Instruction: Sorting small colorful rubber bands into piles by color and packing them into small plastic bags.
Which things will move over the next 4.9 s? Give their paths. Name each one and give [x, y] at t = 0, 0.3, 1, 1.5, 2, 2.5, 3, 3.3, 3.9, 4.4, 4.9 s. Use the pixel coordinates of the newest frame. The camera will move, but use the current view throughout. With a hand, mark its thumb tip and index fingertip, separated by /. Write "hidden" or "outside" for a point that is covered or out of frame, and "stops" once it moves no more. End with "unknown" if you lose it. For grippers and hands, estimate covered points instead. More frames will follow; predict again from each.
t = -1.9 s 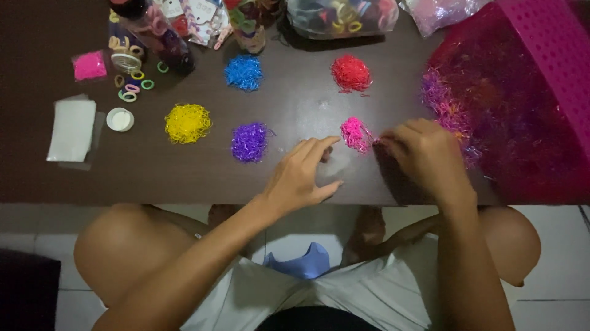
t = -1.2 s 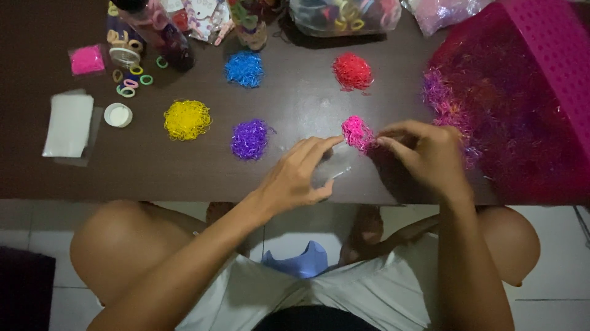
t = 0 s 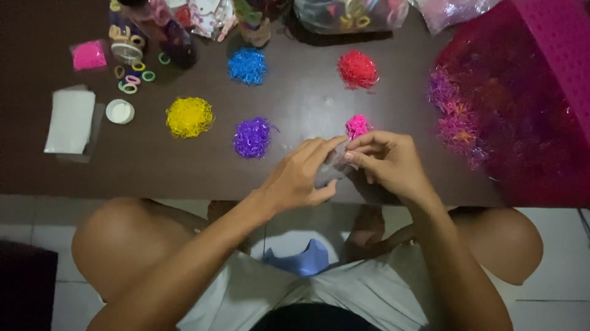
small clear plastic bag: [334, 165] [330, 166] [334, 165] [336, 168] [344, 170] [340, 169] [341, 174] [341, 167] [346, 154] [347, 161] [347, 164]
left hand: [334, 180]/[346, 140] [333, 181]/[343, 136] [341, 182]/[342, 140] [343, 189]/[346, 145] [336, 186]/[346, 145] [345, 187]/[346, 146] [345, 196]/[346, 151] [343, 186]/[342, 141] [342, 184]/[336, 123] [334, 159]/[332, 124] [334, 162]/[334, 133]
right hand: [347, 159]/[348, 147] [346, 156]/[337, 152] [358, 155]/[361, 160] [359, 157]/[359, 160] [359, 175]/[358, 179] [370, 175]/[364, 182] [371, 175]/[357, 186] [373, 167]/[370, 187] [380, 156]/[379, 178] [377, 163]/[372, 174] [370, 173]/[358, 177]

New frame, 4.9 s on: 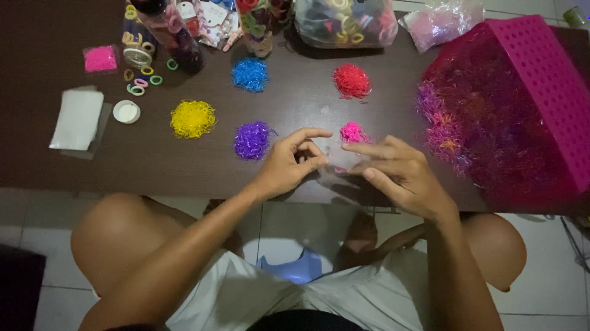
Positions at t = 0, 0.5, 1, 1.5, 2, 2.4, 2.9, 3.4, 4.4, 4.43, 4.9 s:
small clear plastic bag: [342, 162] [338, 155] [331, 165] [317, 147] [322, 147] stops
left hand: [330, 161]/[331, 134] [320, 139]/[326, 141] [334, 181]/[337, 139] [328, 165]/[319, 128] [332, 164]/[320, 130] stops
right hand: [363, 168]/[351, 173] [368, 165]/[357, 171] [347, 176]/[343, 178] [393, 163]/[391, 148] [386, 150]/[391, 145] [388, 149]/[391, 146] [389, 150]/[391, 147] [383, 161]/[387, 154] [407, 141]/[413, 135] [407, 141]/[413, 134] [405, 137]/[404, 107]

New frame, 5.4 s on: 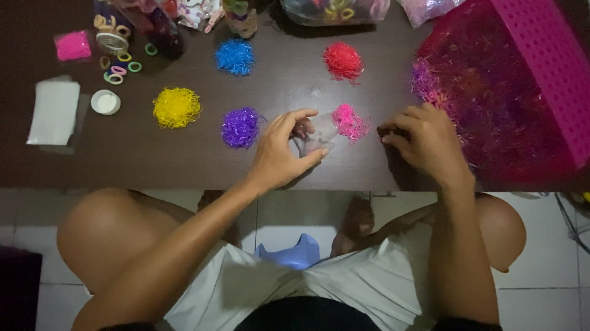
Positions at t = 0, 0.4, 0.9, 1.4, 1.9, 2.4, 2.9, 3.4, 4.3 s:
small clear plastic bag: [316, 132] [316, 132] [322, 138] [328, 146] [329, 149] [331, 149] [330, 149] [333, 154] [335, 154]
small bunch of pink rubber bands: hidden hidden [353, 136] [353, 136] [353, 136] [350, 135] [335, 147] [328, 152] [331, 155]
left hand: [323, 153]/[315, 115] [324, 153]/[314, 115] [323, 156]/[318, 118] [325, 163]/[325, 124] [325, 163]/[327, 127] [328, 165]/[330, 130] [330, 165]/[329, 125] [336, 176]/[333, 123] [324, 147]/[328, 128]
right hand: [387, 138]/[386, 130] [370, 123]/[375, 118] [365, 145]/[370, 134] [374, 129]/[377, 129] [363, 139]/[364, 137] [358, 138]/[361, 132] [355, 145]/[354, 140] [352, 148]/[354, 152] [354, 150]/[353, 162]

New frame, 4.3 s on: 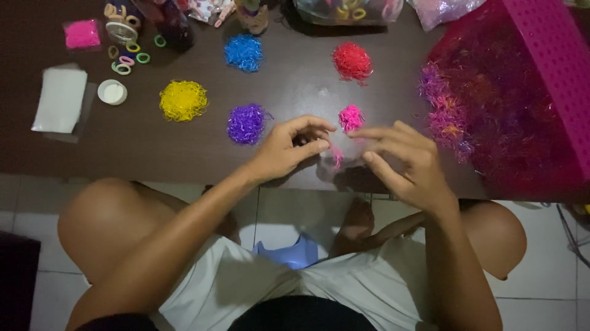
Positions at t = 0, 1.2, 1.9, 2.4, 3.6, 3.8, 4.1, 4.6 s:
small clear plastic bag: [341, 154] [338, 159] [337, 164] [333, 162] [321, 148] [313, 144] stops
small bunch of pink rubber bands: [336, 155] [336, 158] [332, 163] [325, 162] [307, 152] [301, 149] stops
left hand: [330, 147]/[335, 128] [332, 143]/[339, 137] [328, 140]/[336, 145] [328, 140]/[335, 144] [322, 163]/[332, 130] [323, 157]/[329, 137] [321, 154]/[325, 142] [318, 152]/[325, 141]
right hand: [361, 151]/[359, 163] [351, 159]/[347, 170] [347, 158]/[356, 178] [345, 162]/[339, 171] [368, 143]/[373, 144] [471, 117]/[474, 125] [517, 98]/[506, 106] [505, 100]/[493, 109]

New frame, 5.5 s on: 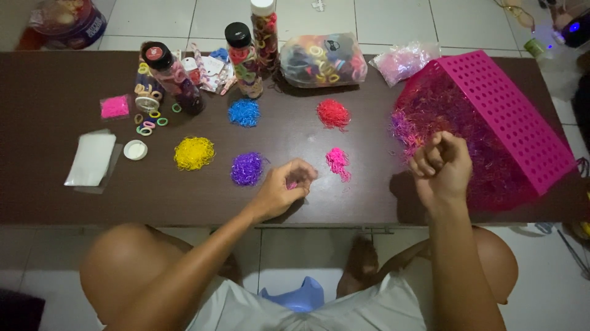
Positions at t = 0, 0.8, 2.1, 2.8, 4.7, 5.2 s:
small clear plastic bag: [300, 180] [299, 181] [301, 182] [301, 182] [299, 190] [282, 172]
small bunch of pink rubber bands: [292, 185] [293, 185] [293, 186] [294, 185] [291, 194] [275, 178]
left hand: [308, 191]/[315, 179] [306, 191]/[314, 178] [304, 193]/[315, 179] [306, 192]/[316, 180] [310, 194]/[314, 186] [294, 177]/[295, 167]
right hand: [446, 135]/[437, 141] [437, 135]/[428, 144] [431, 137]/[422, 145] [427, 138]/[419, 146] [584, 141]/[585, 157] [397, 65]/[376, 93]

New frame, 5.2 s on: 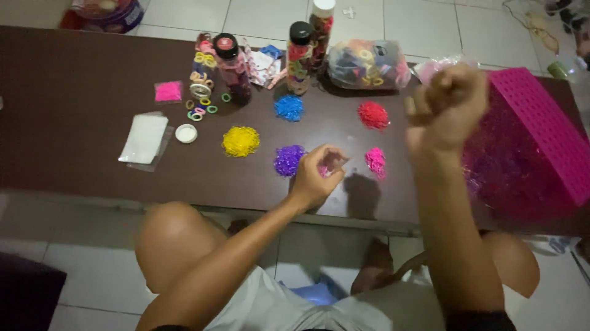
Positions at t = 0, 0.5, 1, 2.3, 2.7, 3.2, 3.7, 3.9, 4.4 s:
small clear plastic bag: [332, 165] [341, 173] [349, 181] [348, 184] [348, 184] [348, 184] [348, 184] [348, 182] [353, 179]
small bunch of pink rubber bands: [324, 170] hidden hidden hidden hidden hidden hidden hidden [346, 182]
left hand: [343, 170]/[345, 161] [345, 187]/[335, 184] [352, 192]/[361, 185] [352, 190]/[354, 185] [354, 194]/[359, 185] [351, 193]/[356, 184] [352, 194]/[355, 182] [357, 194]/[357, 179] [360, 194]/[361, 177]
right hand: [472, 71]/[448, 95] [251, 72]/[242, 54] [427, 39]/[427, 74] [230, 98]/[239, 115] [296, 65]/[287, 90] [287, 53]/[282, 81] [179, 128]/[184, 143] [169, 181]/[169, 190] [420, 126]/[412, 137]

